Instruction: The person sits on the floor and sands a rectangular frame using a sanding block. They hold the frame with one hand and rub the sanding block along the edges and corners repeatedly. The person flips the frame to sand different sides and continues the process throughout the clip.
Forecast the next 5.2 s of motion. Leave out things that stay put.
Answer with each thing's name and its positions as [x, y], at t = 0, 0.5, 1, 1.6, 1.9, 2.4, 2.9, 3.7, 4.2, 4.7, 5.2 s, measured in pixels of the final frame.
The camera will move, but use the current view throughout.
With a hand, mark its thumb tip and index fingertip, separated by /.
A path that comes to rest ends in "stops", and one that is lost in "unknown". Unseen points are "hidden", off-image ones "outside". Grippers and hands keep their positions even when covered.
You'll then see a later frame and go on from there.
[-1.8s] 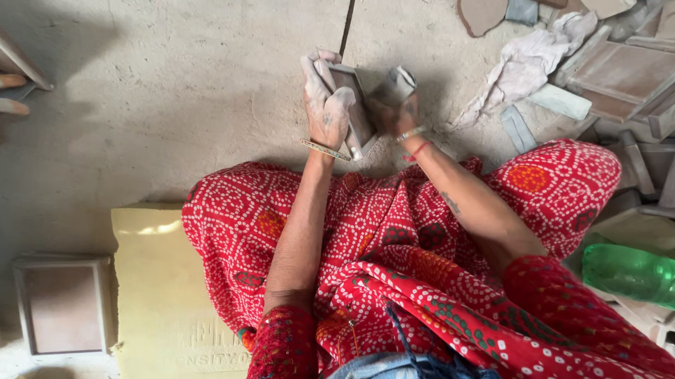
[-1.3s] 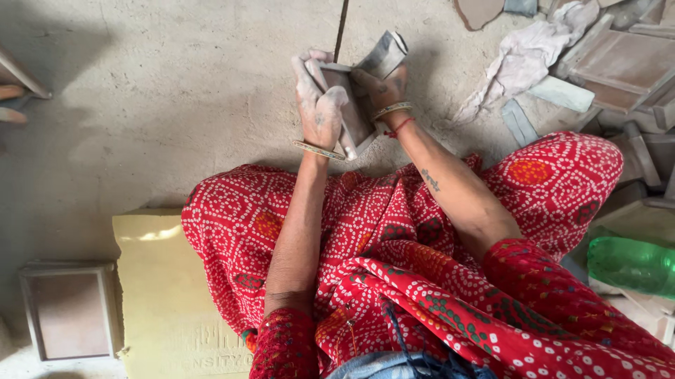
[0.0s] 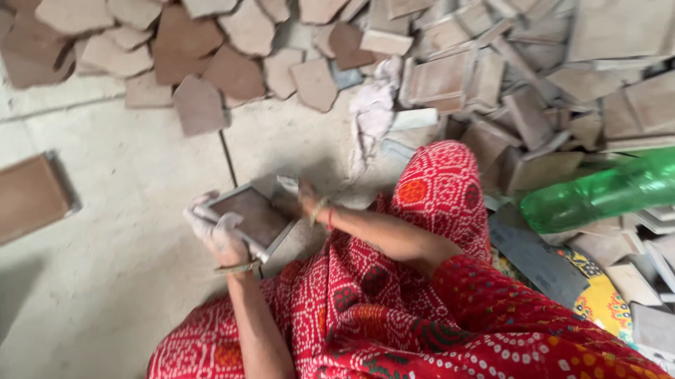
brown rectangular frame with grey rim: [251, 219] [256, 220] [255, 215] [260, 214] stops
folded grey sandpaper: [288, 187] [266, 178] [306, 182] [316, 192] [298, 172] [317, 198] [300, 185] [311, 189] [282, 182] [266, 170] [257, 163]
left hand: [234, 219]/[208, 198] [238, 213]/[230, 198] [243, 212]/[221, 191] [244, 213]/[225, 192] [246, 212]/[223, 188] [239, 213]/[218, 192] [234, 215]/[214, 201] [247, 197]/[215, 188] [226, 198]/[198, 191] stops
right hand: [273, 182]/[263, 183] [258, 185]/[256, 176] [283, 196]/[285, 193] [297, 209]/[296, 207] [283, 191]/[280, 189] [301, 209]/[297, 207] [286, 198]/[284, 193] [296, 214]/[306, 193] [269, 204]/[268, 199] [253, 190]/[254, 185] [235, 181]/[237, 164]

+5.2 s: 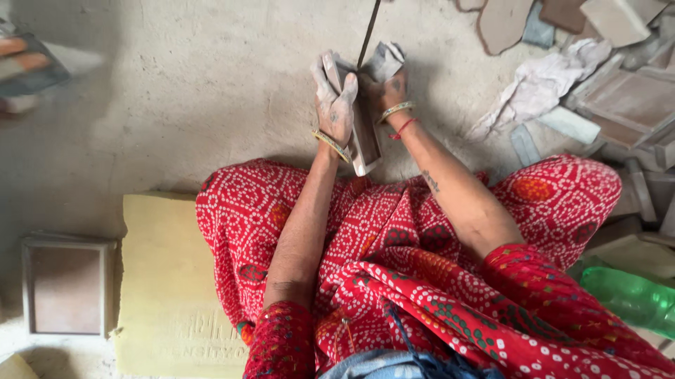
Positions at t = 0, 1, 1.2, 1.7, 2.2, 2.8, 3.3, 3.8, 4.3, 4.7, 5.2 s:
brown rectangular frame with grey rim: [360, 118] [359, 118] [359, 118] [359, 119] [355, 116] [356, 118] [357, 118] [358, 119] [346, 104] [349, 125] [360, 129]
folded grey sandpaper: [384, 62] [388, 63] [390, 71] [385, 62] [403, 131] [393, 93] [396, 144] [378, 75] [418, 124] [402, 125] [400, 103]
left hand: [350, 73]/[324, 50] [352, 75]/[323, 55] [350, 76]/[322, 53] [351, 75]/[321, 53] [348, 74]/[321, 51] [348, 76]/[322, 52] [349, 77]/[321, 55] [346, 75]/[320, 50] [315, 92]/[299, 84] [344, 91]/[320, 58] [356, 96]/[351, 83]
right hand: [351, 66]/[365, 50] [361, 76]/[365, 73] [361, 77]/[366, 76] [356, 72]/[364, 68] [377, 144]/[383, 139] [370, 101]/[369, 89] [378, 140]/[377, 135] [372, 89]/[364, 58] [389, 124]/[395, 122] [375, 127]/[377, 123] [371, 105]/[379, 94]

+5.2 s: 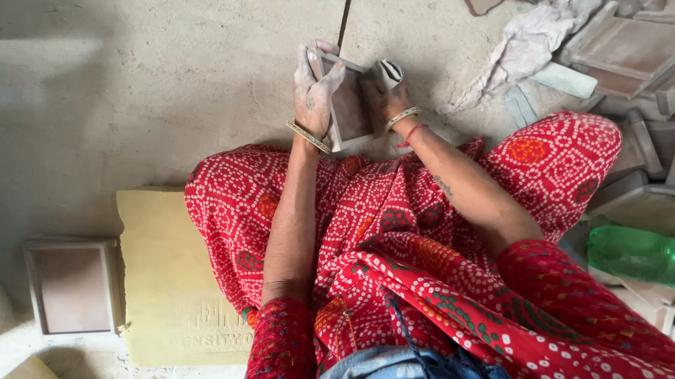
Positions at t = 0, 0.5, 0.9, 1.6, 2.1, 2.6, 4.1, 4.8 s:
folded grey sandpaper: [388, 75] [382, 74] [391, 78] [377, 71] [383, 67] [386, 67] [378, 59] [379, 66]
right hand: [359, 80]/[365, 68] [362, 77]/[369, 66] [363, 81]/[371, 72] [351, 69]/[358, 61] [361, 81]/[392, 72] [360, 62]/[376, 46] [363, 74]/[387, 71] [362, 68]/[382, 56]

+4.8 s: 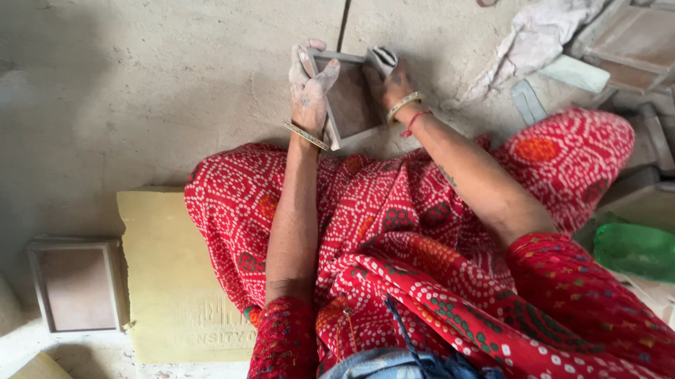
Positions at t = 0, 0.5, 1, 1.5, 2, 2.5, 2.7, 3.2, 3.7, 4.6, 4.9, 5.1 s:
brown rectangular frame with grey rim: [346, 98] [347, 73] [353, 88] [351, 90] [353, 89] [352, 89] [354, 91] [346, 92] stops
folded grey sandpaper: [382, 60] [428, 69] [392, 102] [403, 93] [378, 33] [384, 36] [377, 32] [394, 94] [374, 29] [370, 26] [398, 92] [398, 93]
left hand: [336, 66]/[324, 51] [333, 89]/[316, 80] [366, 63]/[331, 10] [347, 82]/[311, 22] [347, 80]/[311, 22] [349, 79]/[312, 21] [344, 78]/[310, 26] [341, 72]/[305, 28] [341, 74]/[309, 33] [337, 77]/[305, 33] stops
right hand: [364, 62]/[385, 49] [394, 85]/[396, 85] [366, 108]/[371, 97] [372, 101]/[379, 98] [353, 44]/[362, 36] [356, 52]/[360, 46] [353, 46]/[359, 43] [372, 103]/[376, 92] [354, 50]/[357, 48] [353, 48]/[371, 40] [377, 105]/[381, 95] [379, 112]/[384, 104]

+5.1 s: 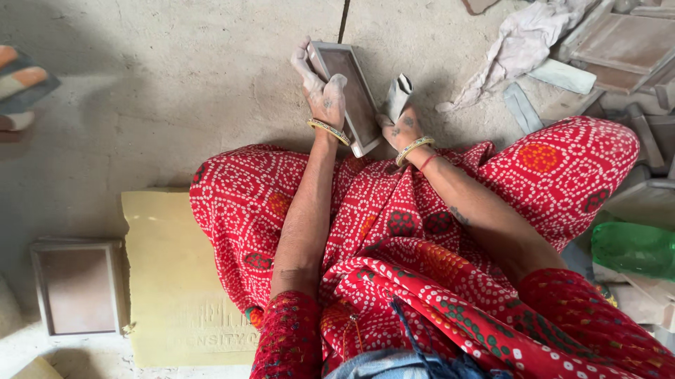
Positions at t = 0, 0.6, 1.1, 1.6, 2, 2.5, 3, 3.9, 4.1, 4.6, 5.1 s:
folded grey sandpaper: [397, 98] [398, 85] [399, 82] [397, 77] [373, 65] [359, 70] [410, 74] [399, 86] [397, 87] [382, 51] [374, 42]
left hand: [337, 78]/[304, 39] [339, 80]/[308, 44] [338, 73]/[301, 29] [381, 73]/[354, 38] [363, 93]/[364, 77] [366, 83]/[359, 76] [344, 68]/[317, 37] [332, 61]/[313, 42] [335, 59]/[314, 39] [333, 63]/[312, 39] [334, 66]/[315, 42]
right hand: [379, 116]/[383, 109] [375, 102]/[374, 82] [372, 92]/[368, 87] [364, 97]/[371, 102] [359, 105]/[370, 79] [361, 114]/[364, 86] [379, 98]/[393, 89] [372, 104]/[382, 97] [371, 105]/[383, 100] [351, 71]/[366, 57] [350, 72]/[361, 52]

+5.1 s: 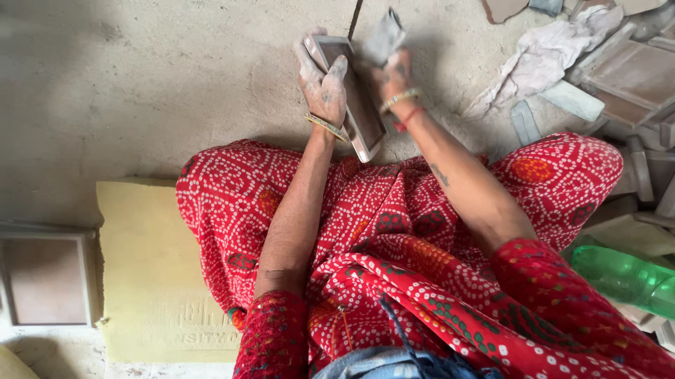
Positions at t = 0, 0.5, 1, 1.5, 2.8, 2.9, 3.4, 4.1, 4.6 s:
brown rectangular frame with grey rim: [353, 98] [353, 100] [354, 100] [352, 102] [341, 87] [334, 85] [333, 90] [333, 84] [337, 82]
folded grey sandpaper: [383, 38] [413, 103] [414, 108] [383, 42] [437, 92] [436, 89] [404, 89] [394, 71] [396, 70]
left hand: [339, 62]/[321, 33] [340, 65]/[320, 34] [342, 68]/[322, 36] [335, 56]/[316, 36] [308, 55]/[308, 48] [304, 54]/[302, 56] [309, 60]/[312, 31] [289, 45]/[304, 10] [306, 45]/[304, 55]
right hand: [354, 67]/[368, 46] [380, 118]/[401, 100] [383, 124]/[398, 107] [362, 69]/[382, 43] [405, 100]/[410, 100] [405, 94]/[407, 98] [377, 105]/[387, 96] [363, 78]/[376, 69] [369, 84]/[379, 74]

